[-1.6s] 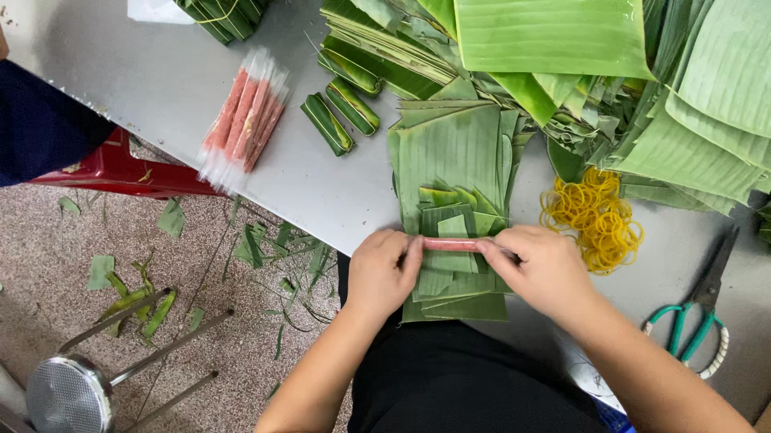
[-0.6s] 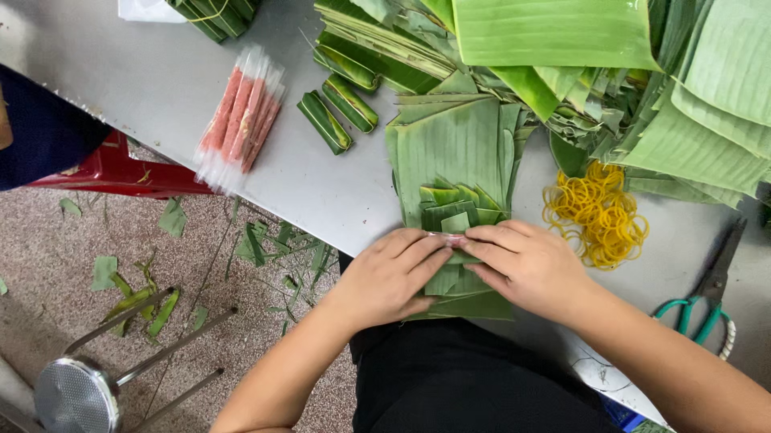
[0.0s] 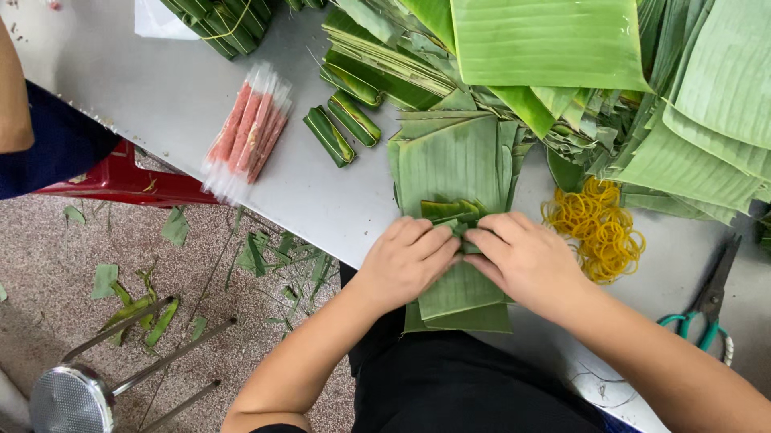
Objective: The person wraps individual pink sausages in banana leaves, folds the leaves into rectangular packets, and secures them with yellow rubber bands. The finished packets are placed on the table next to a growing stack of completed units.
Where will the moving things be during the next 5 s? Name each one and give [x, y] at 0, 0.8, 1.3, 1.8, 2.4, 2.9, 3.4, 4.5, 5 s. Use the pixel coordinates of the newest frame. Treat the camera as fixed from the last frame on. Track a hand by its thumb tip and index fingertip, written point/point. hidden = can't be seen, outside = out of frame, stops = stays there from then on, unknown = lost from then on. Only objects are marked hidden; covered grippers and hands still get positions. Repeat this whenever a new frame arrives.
bunch of small banana leaf pieces: [454, 219] [444, 250] [446, 240] hidden hidden hidden hidden hidden hidden
banana leaf wrapper / packet: [449, 174] [458, 195] [454, 210] [457, 225] [452, 191] [444, 148] [459, 243] [478, 268] [484, 302]
left hand: [453, 261]/[458, 239] [448, 308]/[462, 291] [450, 242]/[449, 227] [449, 242]/[444, 224] [444, 204]/[442, 184] [442, 172]/[434, 129] [465, 259]/[469, 221] [478, 318]/[476, 232] [462, 317]/[502, 265]
right hand: [471, 261]/[470, 235] [472, 269]/[461, 245] [469, 258]/[466, 233] [463, 246]/[467, 224] [469, 209]/[458, 194] [455, 168]/[456, 132] [489, 238]/[482, 193] [481, 324]/[479, 258] [477, 318]/[473, 302]

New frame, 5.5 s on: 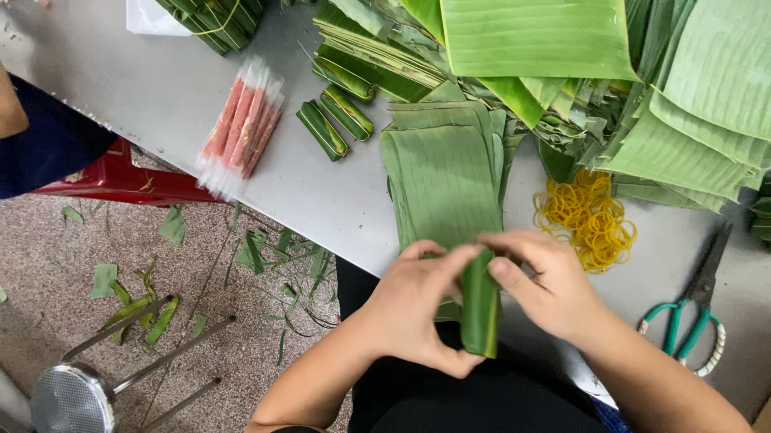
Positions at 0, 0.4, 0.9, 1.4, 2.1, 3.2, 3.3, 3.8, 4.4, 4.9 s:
banana leaf wrapper / packet: [479, 301] [484, 305] [482, 291] [435, 255] [460, 264] [464, 284] [459, 306] [351, 158] hidden hidden
yellow rubber band: hidden hidden hidden [473, 262] [461, 256] [484, 292] [482, 308] [352, 158] hidden hidden
large glossy banana leaf: [537, 37] [537, 37] [537, 37] [537, 37] [537, 37] [537, 37] [537, 37] [525, 32] [525, 23] [490, 46]
torn glossy banana leaf pieces: hidden hidden hidden hidden hidden hidden hidden hidden [405, 151] [328, 116]
left hand: [469, 348]/[472, 246] [477, 325]/[486, 266] [483, 339]/[474, 239] [415, 309]/[461, 219] [453, 303]/[477, 222] [468, 343]/[467, 231] [449, 366]/[471, 253] [379, 193]/[322, 123] [372, 201]/[383, 172] [400, 196]/[390, 164]
right hand: [493, 263]/[484, 242] [498, 281]/[487, 275] [554, 196]/[566, 183] [490, 269]/[489, 263] [468, 318]/[471, 307] [488, 269]/[464, 241] [496, 260]/[467, 250] [509, 102]/[510, 69] [483, 157]/[466, 142] [574, 71]/[574, 56]

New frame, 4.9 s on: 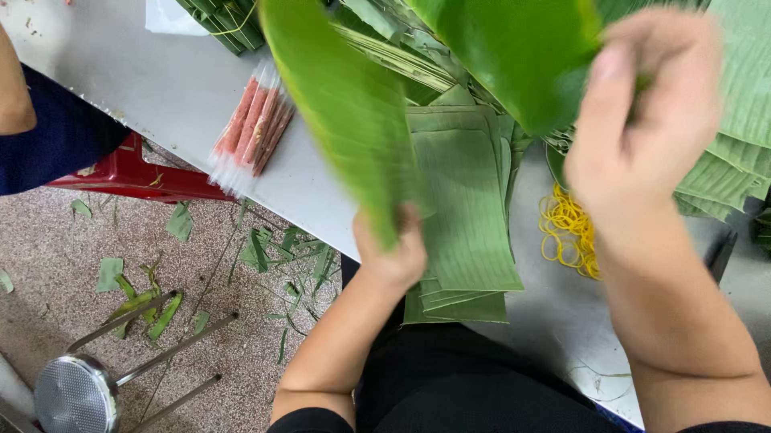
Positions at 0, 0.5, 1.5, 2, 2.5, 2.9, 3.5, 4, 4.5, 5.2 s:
pink sausage in plastic sleeve: [260, 127] [260, 127] [260, 127] [260, 127] [260, 127] [260, 127] [260, 127] [265, 112] [456, 235] [469, 223]
torn glossy banana leaf pieces: [349, 114] [420, 158] [469, 208] [457, 223] [484, 291] [484, 311] [479, 174] [472, 203] stops
left hand: [416, 196]/[408, 164] [407, 198]/[407, 181] [441, 215]/[442, 189] [462, 240]/[461, 214] [453, 238]/[476, 234] [488, 302]/[486, 283] [336, 159]/[318, 136] [291, 120]/[271, 114] [431, 229]/[436, 220] [454, 237]/[446, 224]
right hand: [597, 79]/[598, 64] [475, 274]/[471, 238] [495, 248]/[489, 219] [468, 266]/[480, 245] [494, 324]/[477, 288] [483, 295]/[505, 269] [492, 227]/[472, 204] [452, 256]/[445, 231] [498, 248]/[486, 240] [488, 233]/[496, 224]

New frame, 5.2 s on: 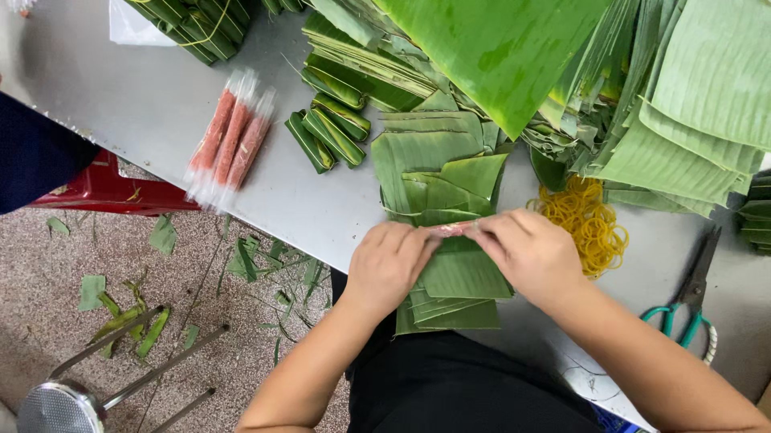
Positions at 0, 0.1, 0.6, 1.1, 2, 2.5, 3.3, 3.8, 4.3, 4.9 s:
torn glossy banana leaf pieces: [453, 202] [452, 201] [452, 200] [465, 195] [444, 239] hidden hidden hidden hidden hidden
banana leaf wrapper / packet: [419, 156] [419, 156] [419, 156] [419, 156] [438, 202] [442, 223] [449, 209] [444, 169] [434, 246] [459, 254]
left hand: [438, 242]/[428, 230] [438, 263]/[431, 230] [446, 264]/[436, 244] [452, 235]/[450, 208] [447, 299]/[459, 277] [433, 230]/[428, 212] [442, 224]/[439, 204] [442, 189]/[437, 152] [448, 260]/[449, 221] [470, 291]/[456, 216]
right hand: [471, 236]/[479, 226] [468, 248]/[472, 227] [480, 253]/[464, 231] [469, 230]/[469, 207] [468, 254]/[458, 237] [461, 231]/[465, 202] [458, 229]/[457, 203] [463, 187]/[460, 154] [466, 253]/[452, 203] [462, 317]/[455, 262]

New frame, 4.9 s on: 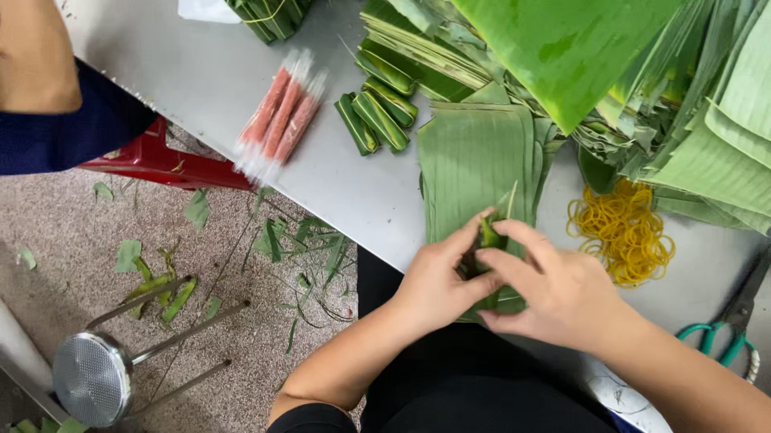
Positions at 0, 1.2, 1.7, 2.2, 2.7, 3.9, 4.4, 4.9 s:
banana leaf wrapper / packet: [492, 247] hidden [518, 272] [524, 302] [517, 299] [504, 229] [509, 267] [514, 276]
yellow rubber band: hidden hidden hidden hidden hidden hidden [530, 244] [530, 287]
left hand: [498, 285]/[490, 209] [485, 293]/[530, 314] [512, 327]/[513, 226] [494, 336]/[548, 256] [502, 339]/[513, 247] [490, 244]/[508, 196] [530, 303]/[500, 207] [515, 333]/[546, 216]
right hand: [487, 311]/[486, 255] [499, 299]/[494, 282] [558, 307]/[556, 269] [541, 275]/[526, 266] [583, 208]/[586, 203] [510, 288]/[511, 276] [527, 267]/[506, 227] [541, 255]/[517, 237]

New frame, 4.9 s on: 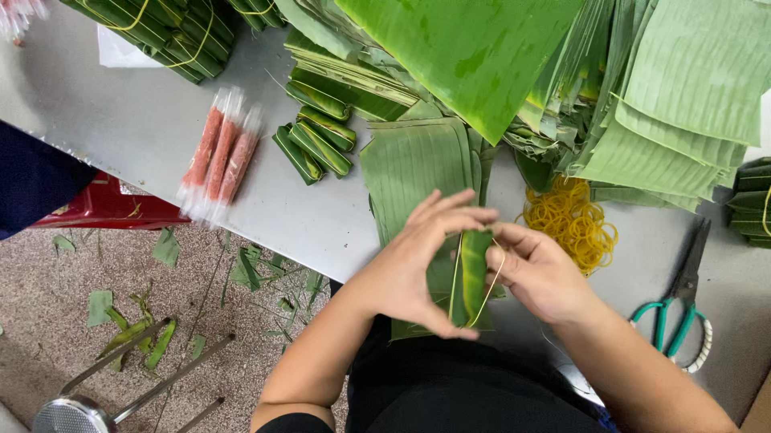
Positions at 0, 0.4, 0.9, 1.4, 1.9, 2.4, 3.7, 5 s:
large glossy banana leaf: [470, 53] [470, 53] [448, 74] [416, 136] [428, 129] [450, 123] [405, 139] [427, 273]
banana leaf wrapper / packet: [470, 279] [403, 218] hidden hidden hidden hidden hidden [362, 90]
yellow rubber band: [492, 286] [403, 218] hidden hidden hidden hidden hidden hidden
left hand: [474, 337]/[486, 220] [421, 261]/[393, 173] [447, 248]/[411, 175] [374, 234]/[365, 203] [348, 220]/[341, 193] [279, 196]/[292, 174] [365, 203]/[364, 185] [388, 218]/[423, 213]
right hand: [497, 254]/[475, 238] [482, 208]/[484, 188] [445, 244]/[443, 203] [519, 160]/[470, 187] [435, 216]/[423, 198] [468, 244]/[446, 237] [416, 257]/[414, 222] [437, 322]/[411, 283]

